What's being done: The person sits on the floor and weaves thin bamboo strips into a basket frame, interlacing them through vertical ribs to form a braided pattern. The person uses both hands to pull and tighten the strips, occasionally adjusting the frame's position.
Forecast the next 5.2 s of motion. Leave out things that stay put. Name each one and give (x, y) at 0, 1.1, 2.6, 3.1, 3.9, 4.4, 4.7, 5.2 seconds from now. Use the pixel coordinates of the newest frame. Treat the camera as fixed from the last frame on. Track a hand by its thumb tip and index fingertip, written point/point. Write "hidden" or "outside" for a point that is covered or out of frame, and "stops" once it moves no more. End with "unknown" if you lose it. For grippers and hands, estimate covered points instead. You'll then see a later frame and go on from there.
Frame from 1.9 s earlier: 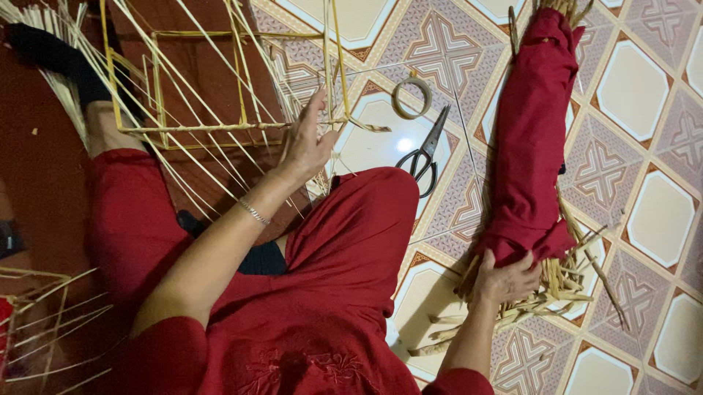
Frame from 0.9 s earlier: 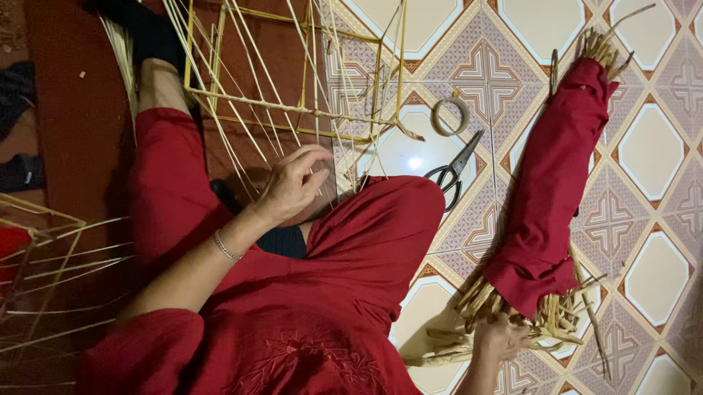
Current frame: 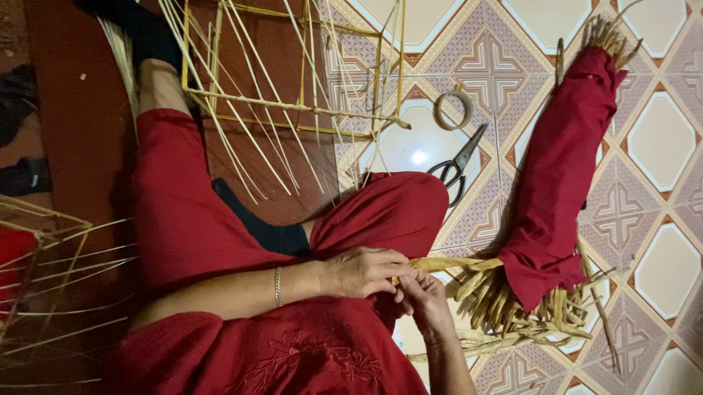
yellow rectangular basket frame with thin ribs: (291, 57) (295, 50) (306, 40) (302, 41) (305, 44) (301, 46) (302, 48) (301, 54)
long flat dried fiber strip: (445, 263) (445, 179) (420, 145) (413, 121) (397, 119) (395, 117) (395, 119) (388, 120)
left hand: (393, 291)/(415, 272) (375, 122)/(392, 113) (401, 114)/(384, 74) (398, 106)/(381, 94) (377, 107)/(377, 110) (329, 79)/(342, 84) (320, 88)/(335, 94) (248, 70)/(264, 79)
right hand: (404, 274)/(399, 285) (433, 194)/(426, 189) (416, 144)/(413, 141) (401, 113)/(397, 114) (396, 103)/(391, 112) (396, 101)/(398, 119) (396, 104)/(401, 124) (397, 108)/(392, 119)

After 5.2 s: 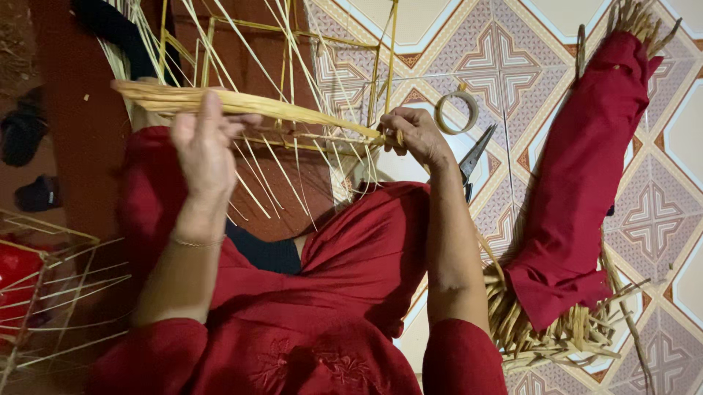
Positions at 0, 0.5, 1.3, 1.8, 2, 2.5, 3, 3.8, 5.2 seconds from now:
long flat dried fiber strip: (373, 134) (372, 137) (377, 139) (366, 126) (365, 135) (365, 131) (353, 147) (354, 147) (343, 144)
left hand: (212, 93)/(233, 101) (328, 181)/(329, 178) (403, 136)/(396, 132) (366, 129)/(365, 107) (339, 125)/(344, 133) (349, 132)/(354, 138) (325, 105)/(339, 75) (338, 138)/(337, 131) (258, 160)/(251, 141)
right hand: (387, 118)/(384, 129) (382, 116)/(388, 134) (408, 165)/(399, 168) (379, 131)/(376, 119) (378, 126)/(374, 121) (377, 126)/(372, 118) (366, 137)/(361, 130) (356, 136)/(360, 125) (363, 129)/(385, 104)

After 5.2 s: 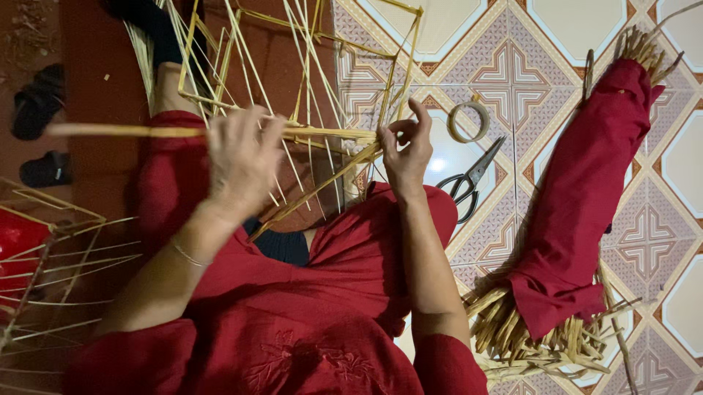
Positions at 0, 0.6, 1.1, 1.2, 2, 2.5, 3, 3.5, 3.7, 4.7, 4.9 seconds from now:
long flat dried fiber strip: (365, 140) (354, 139) (359, 127) (358, 125) (354, 124) (342, 144) (341, 147) (340, 140) (338, 140) (340, 135) (341, 134)
left hand: (281, 148)/(277, 129) (316, 142)/(325, 134) (337, 140)/(344, 138) (328, 134)/(334, 136) (329, 129)/(351, 141) (326, 135)/(321, 121) (317, 150)/(321, 155) (309, 134)/(302, 132) (314, 152)/(303, 139) (319, 117)/(322, 119) (328, 97)/(330, 96)
right hand: (384, 128)/(408, 105) (372, 144)/(367, 128) (375, 133)/(376, 131) (374, 133)/(375, 132) (366, 128)/(369, 124) (357, 139)/(357, 130) (364, 127)/(366, 129) (364, 122)/(372, 121) (363, 126)/(381, 107) (356, 129)/(357, 126) (357, 124)/(357, 125)

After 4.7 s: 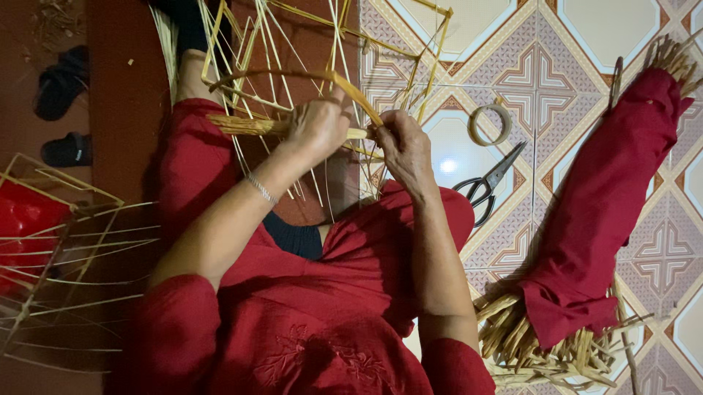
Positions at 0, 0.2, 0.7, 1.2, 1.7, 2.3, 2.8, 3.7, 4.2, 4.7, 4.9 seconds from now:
long flat dried fiber strip: (362, 132) (363, 130) (352, 121) (345, 138) (355, 134) (373, 133) (364, 139) (356, 131) (368, 129) (358, 138) (349, 135)
left hand: (342, 113)/(344, 114) (353, 93)/(355, 92) (340, 134)/(358, 129) (320, 125)/(320, 101) (276, 117)/(262, 112) (239, 97)/(221, 87) (335, 174)/(322, 157) (311, 100)/(314, 99) (355, 93)/(350, 96) (366, 117)/(369, 98) (343, 105)/(348, 76)
right hand: (379, 126)/(381, 123) (380, 122)/(381, 122) (371, 122)/(371, 115) (360, 126)/(366, 124) (394, 117)/(397, 108) (432, 128)/(430, 124) (386, 117)/(390, 108) (371, 138)/(368, 123) (377, 124)/(375, 121) (366, 128)/(367, 128) (358, 129)/(364, 127)

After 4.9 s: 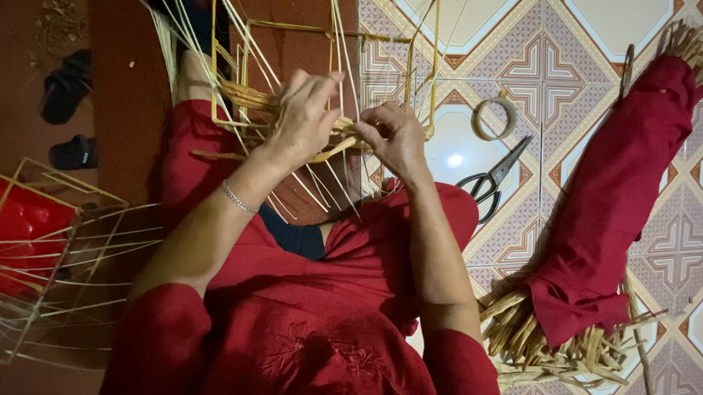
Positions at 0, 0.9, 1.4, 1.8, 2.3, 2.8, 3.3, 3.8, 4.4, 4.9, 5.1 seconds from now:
long flat dried fiber strip: (347, 134) (339, 131) (330, 127) (349, 126) (349, 129) (337, 137) (333, 136) (328, 136) (314, 122) (331, 125) (331, 125)
left hand: (341, 103)/(344, 73) (324, 149)/(313, 140) (290, 112)/(283, 117) (320, 116)/(328, 119) (319, 91)/(338, 108) (329, 110)/(328, 87) (302, 126)/(310, 128) (260, 121)/(260, 115) (270, 103)/(270, 94) (314, 108)/(319, 98) (310, 98)/(314, 77)
right hand: (357, 127)/(363, 125) (359, 117)/(379, 87) (347, 134)/(348, 117) (359, 121)/(353, 117) (358, 115)/(357, 112) (351, 120)/(347, 118) (351, 111)/(356, 117) (346, 114)/(362, 87) (330, 129)/(337, 125) (341, 106)/(350, 89) (335, 107)/(339, 104)

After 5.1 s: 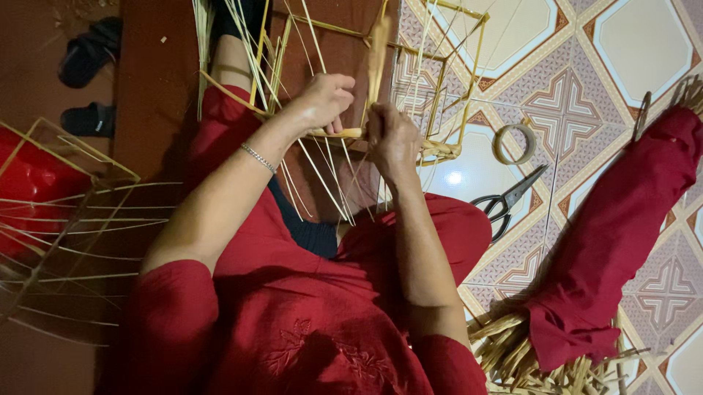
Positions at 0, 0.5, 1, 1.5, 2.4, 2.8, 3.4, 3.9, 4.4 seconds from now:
long flat dried fiber strip: (364, 128) (352, 128) (345, 133) (366, 132) (361, 127) (335, 122) (354, 125) (340, 133) (338, 132)
left hand: (348, 100)/(354, 80) (352, 93)/(350, 93) (333, 127)/(327, 131) (290, 112)/(279, 101) (307, 133)/(293, 126) (309, 109)/(311, 109) (336, 100)/(333, 97) (326, 113)/(338, 123) (316, 119)/(310, 116)
right hand: (373, 112)/(376, 110) (372, 107)/(374, 115) (363, 105)/(365, 114) (455, 123)/(457, 113) (442, 139)/(452, 126) (353, 125)/(348, 110) (365, 115)/(364, 113) (353, 115)/(349, 111) (348, 106)/(356, 105)

